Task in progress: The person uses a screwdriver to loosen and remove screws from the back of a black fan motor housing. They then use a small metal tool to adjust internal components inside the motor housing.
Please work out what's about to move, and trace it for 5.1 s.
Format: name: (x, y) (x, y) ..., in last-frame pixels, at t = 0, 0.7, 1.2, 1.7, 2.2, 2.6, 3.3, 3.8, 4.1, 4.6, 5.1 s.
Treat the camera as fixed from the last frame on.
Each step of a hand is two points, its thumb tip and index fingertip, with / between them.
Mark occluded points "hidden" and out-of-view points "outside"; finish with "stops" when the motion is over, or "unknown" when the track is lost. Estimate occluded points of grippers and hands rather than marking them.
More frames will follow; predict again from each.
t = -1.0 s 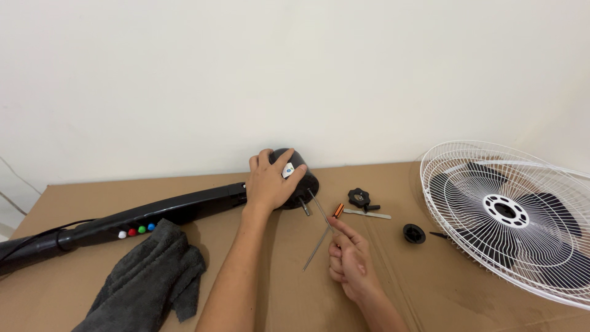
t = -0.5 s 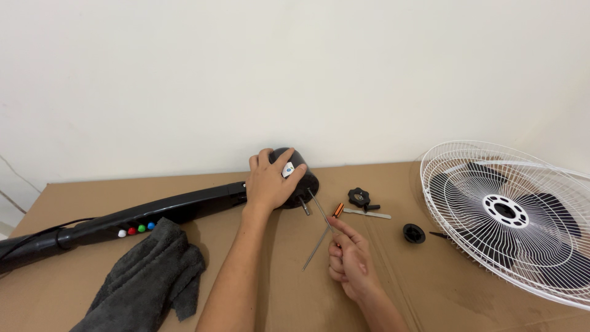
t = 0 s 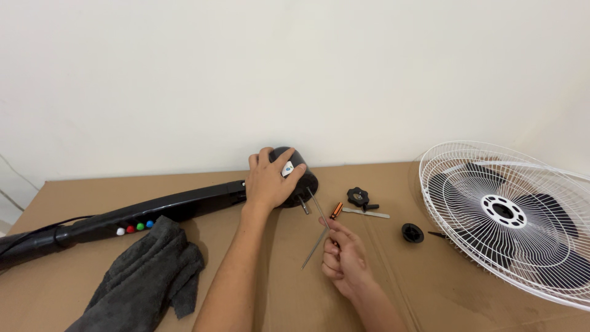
orange-handled screwdriver: (327, 225) (326, 224) (333, 236) (325, 224) (335, 230) (320, 224) (329, 232) (330, 234) (324, 223) (335, 233) (323, 219)
right hand: (333, 234)/(321, 222) (329, 221)/(314, 217) (334, 229)/(325, 234) (326, 230)/(319, 221) (337, 222)/(320, 220) (320, 233)/(319, 243) (331, 223)/(320, 229) (331, 226)/(325, 237) (326, 223)/(320, 232) (337, 225)/(321, 219) (327, 223)/(327, 222)

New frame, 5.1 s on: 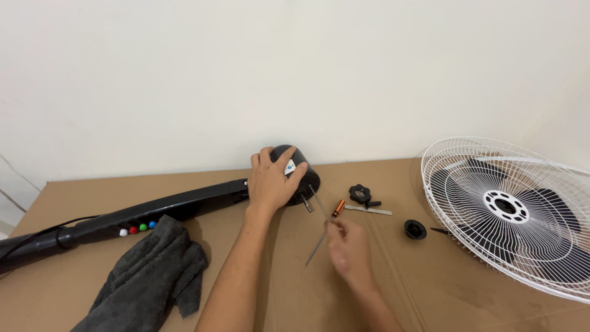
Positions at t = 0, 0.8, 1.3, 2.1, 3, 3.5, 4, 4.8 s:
orange-handled screwdriver: (325, 219) (326, 219) (332, 232) (326, 220) (323, 221) (324, 238) (322, 224) (355, 198)
small metal screw: hidden hidden (311, 188) (311, 189) (310, 187) (310, 188) (309, 188) (315, 160)
left hand: (305, 166)/(293, 150) (306, 167)/(294, 151) (305, 168)/(293, 152) (304, 169)/(292, 153) (304, 168)/(292, 151) (304, 168)/(292, 152) (304, 168)/(291, 152) (288, 160)/(275, 167)
right hand: (330, 222)/(329, 221) (328, 221)/(330, 222) (331, 226)/(320, 221) (328, 225)/(322, 232) (325, 230)/(325, 227) (323, 231)/(319, 239) (320, 226)/(323, 232) (362, 212)/(362, 202)

